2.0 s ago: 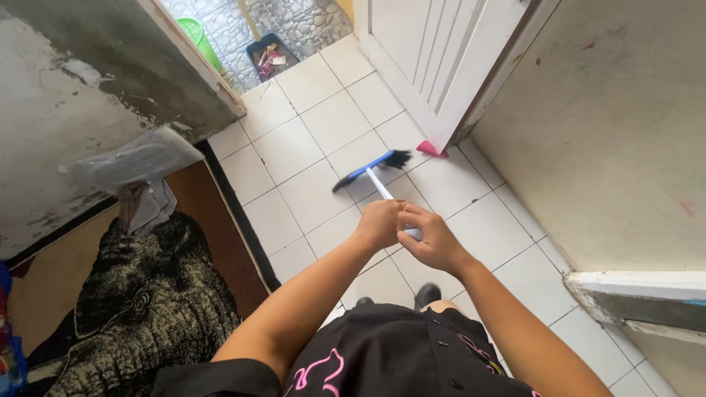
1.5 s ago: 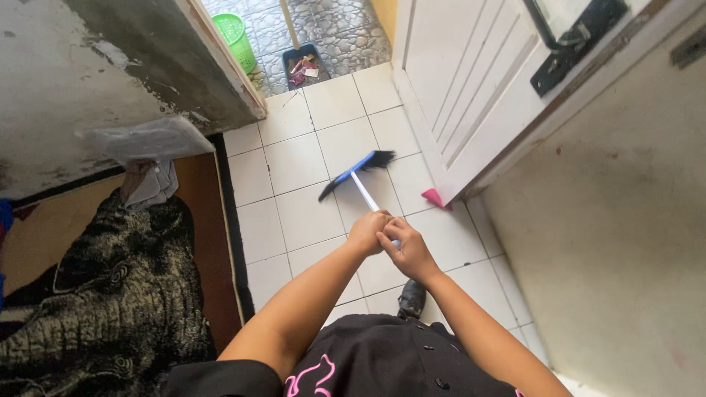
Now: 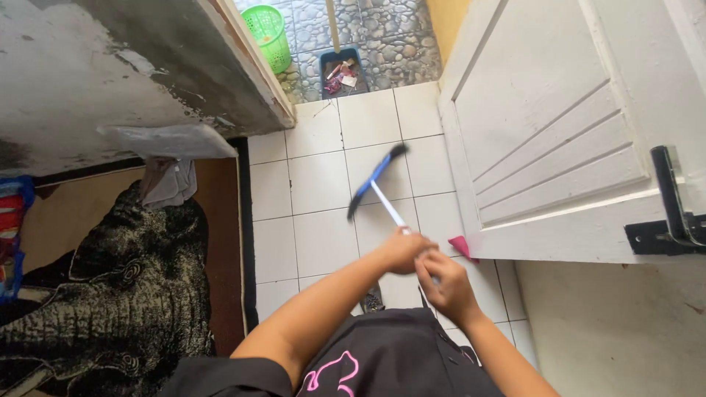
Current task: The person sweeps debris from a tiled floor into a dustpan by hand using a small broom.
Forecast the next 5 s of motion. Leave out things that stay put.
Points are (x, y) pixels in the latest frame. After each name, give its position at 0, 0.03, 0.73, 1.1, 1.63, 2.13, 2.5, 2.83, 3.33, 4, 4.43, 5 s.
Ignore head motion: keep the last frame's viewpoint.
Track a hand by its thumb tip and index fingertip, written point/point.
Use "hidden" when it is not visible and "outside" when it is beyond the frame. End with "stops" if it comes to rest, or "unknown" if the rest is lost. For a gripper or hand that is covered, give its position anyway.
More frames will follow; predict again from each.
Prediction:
blue broom with white handle and black bristles: (381, 196) (379, 187) (427, 156) (410, 110) (481, 80) (389, 53) (404, 1) (414, 16) outside outside (305, 14) (353, 38)
left hand: (427, 265)/(436, 250) (422, 253)/(430, 237) (450, 225)/(463, 214) (436, 170)/(439, 163) (546, 141)/(552, 128) (439, 120)/(440, 113) (464, 84)/(466, 78) (427, 81)/(441, 71) (435, 59)/(438, 57) (419, 32)/(423, 23) (410, 11)/outside (396, 58)/(402, 36)
right hand: (419, 266)/(420, 269) (412, 254)/(413, 257) (432, 191)/(437, 205) (437, 142)/(437, 152) (558, 103)/(563, 113) (448, 88)/(449, 95) (457, 31)/(457, 40) (411, 24)/(415, 35) outside/(430, 1) outside outside outside

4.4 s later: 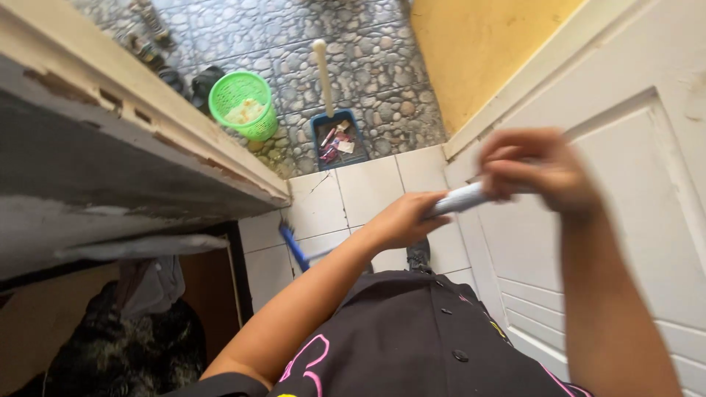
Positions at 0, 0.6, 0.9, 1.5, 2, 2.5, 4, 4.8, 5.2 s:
blue broom with white handle and black bristles: (313, 258) (371, 231) (385, 215) (370, 260) (414, 264) (393, 279) (403, 247) (409, 234) (364, 392)
left hand: (449, 222)/(455, 197) (420, 215)/(424, 188) (457, 188)/(459, 171) (426, 238)/(421, 212) (476, 219)/(478, 202) (450, 258)/(443, 230) (467, 210)/(470, 197) (470, 222)/(461, 209) (404, 336)/(396, 321)
right hand: (496, 167)/(490, 173) (434, 184)/(435, 189) (499, 140)/(493, 149) (451, 213)/(448, 220) (523, 174)/(503, 180) (488, 226)/(479, 235) (542, 153)/(525, 167) (505, 229)/(489, 236) (415, 321)/(408, 334)

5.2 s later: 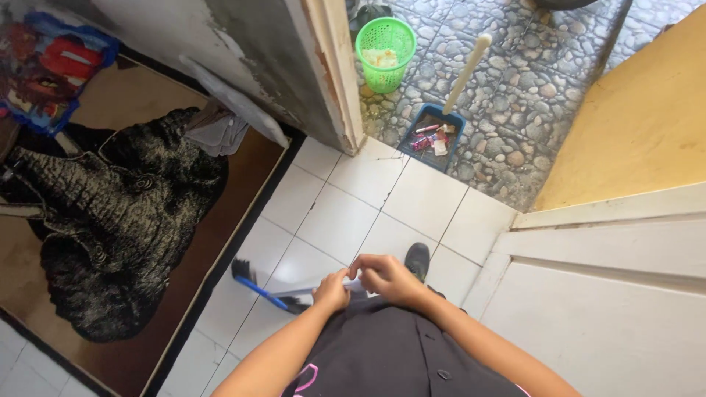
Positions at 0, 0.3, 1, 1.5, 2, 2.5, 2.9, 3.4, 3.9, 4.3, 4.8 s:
blue broom with white handle and black bristles: (287, 293) (297, 270) (226, 315) (344, 229) (285, 284) (405, 215) (410, 219) (475, 191) (511, 248) (430, 196) (454, 190)
left hand: (347, 290)/(351, 276) (358, 281)/(373, 262) (299, 306)/(312, 286) (373, 265)/(386, 260) (347, 289)/(358, 281) (440, 261)/(439, 250) (454, 258)/(465, 249) (489, 249)/(492, 238) (526, 319)/(549, 311) (436, 267)/(450, 267) (445, 288)/(465, 289)
right hand: (366, 273)/(353, 277) (368, 282)/(355, 281) (301, 300)/(289, 302) (328, 319)/(315, 317) (359, 298)/(346, 298) (429, 275)/(417, 270) (498, 263)/(479, 259) (490, 255)/(477, 249) (589, 324)/(569, 314) (494, 294)/(490, 288) (475, 321)/(463, 312)

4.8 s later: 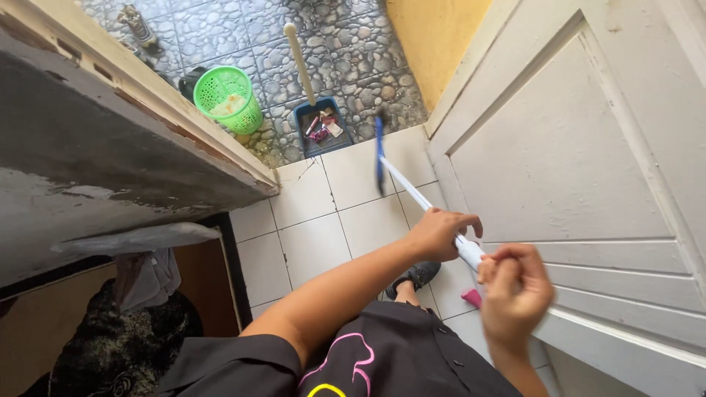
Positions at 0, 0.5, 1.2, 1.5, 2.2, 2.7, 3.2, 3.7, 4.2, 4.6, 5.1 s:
blue broom with white handle and black bristles: (399, 176) (363, 213) (442, 220) (380, 223) (438, 202) (351, 198) (438, 199) (389, 200) (386, 164) (380, 195) (429, 185)
left hand: (460, 249)/(474, 237) (429, 260)/(438, 253) (468, 281)/(476, 274) (442, 275)/(455, 269) (466, 264)/(474, 252) (408, 241)/(421, 235) (464, 267)/(482, 258) (430, 259)/(445, 254) (431, 255)/(465, 255) (421, 268)/(437, 262) (524, 291)/(530, 270)
right hand: (507, 255)/(493, 258) (466, 243)/(454, 249) (458, 263)/(448, 257) (479, 262)/(464, 266) (459, 243)/(446, 243) (440, 229)/(427, 233) (459, 250)/(450, 244) (468, 248)/(456, 250) (476, 273)/(462, 274) (439, 269)/(430, 265) (566, 320)/(551, 307)

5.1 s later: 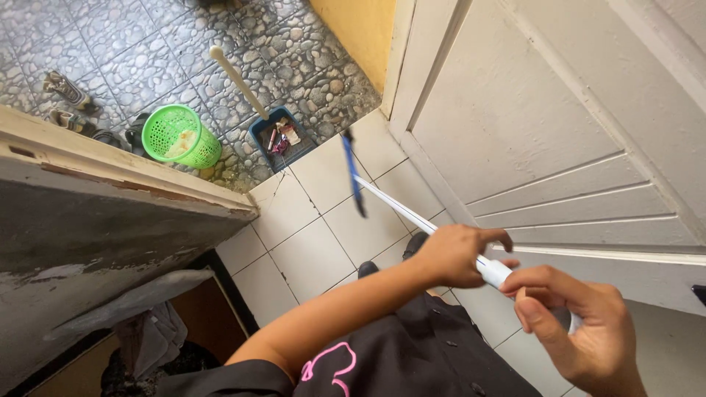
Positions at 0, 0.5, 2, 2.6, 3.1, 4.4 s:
blue broom with white handle and black bristles: (377, 193) (364, 236) (384, 250) (469, 343) (436, 349) (345, 274)
left hand: (496, 269)/(497, 247) (434, 284)/(447, 264) (455, 319)/(471, 301) outside/(500, 394) (469, 391)/(476, 381) (404, 336)/(411, 327)
right hand: (524, 298)/(510, 287) (457, 268)/(448, 269) (476, 357)/(472, 353) outside outside (429, 390)/(421, 384)

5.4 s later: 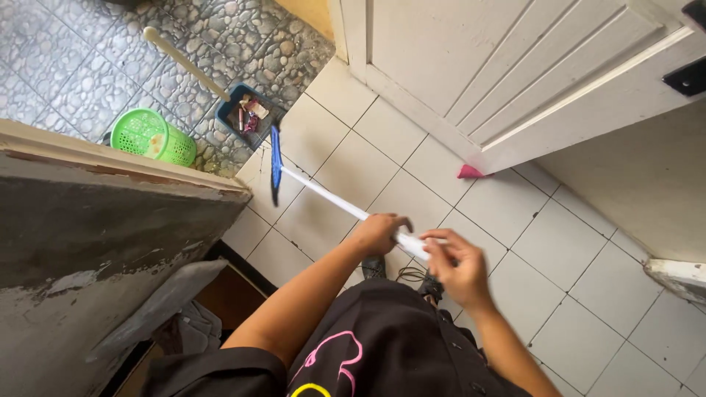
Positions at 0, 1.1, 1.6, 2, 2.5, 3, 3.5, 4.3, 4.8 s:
blue broom with white handle and black bristles: (306, 182) (359, 168) (409, 214) (332, 158) (417, 206) (366, 147) (467, 171) (483, 141) (448, 151)
left hand: (397, 240)/(409, 229) (434, 231)/(443, 220) (463, 277)/(480, 268) (409, 217)/(417, 207) (476, 263)/(478, 252) (420, 201)/(427, 191) (523, 232)/(521, 227) (567, 186)/(574, 162) (497, 194)/(503, 184)
right hand: (426, 242)/(419, 239) (465, 231)/(456, 226) (508, 263)/(497, 258) (437, 218)/(429, 218) (477, 236)/(473, 239) (447, 188)/(444, 193) (548, 204)/(543, 209) (618, 164)/(613, 161) (545, 155)/(538, 166)

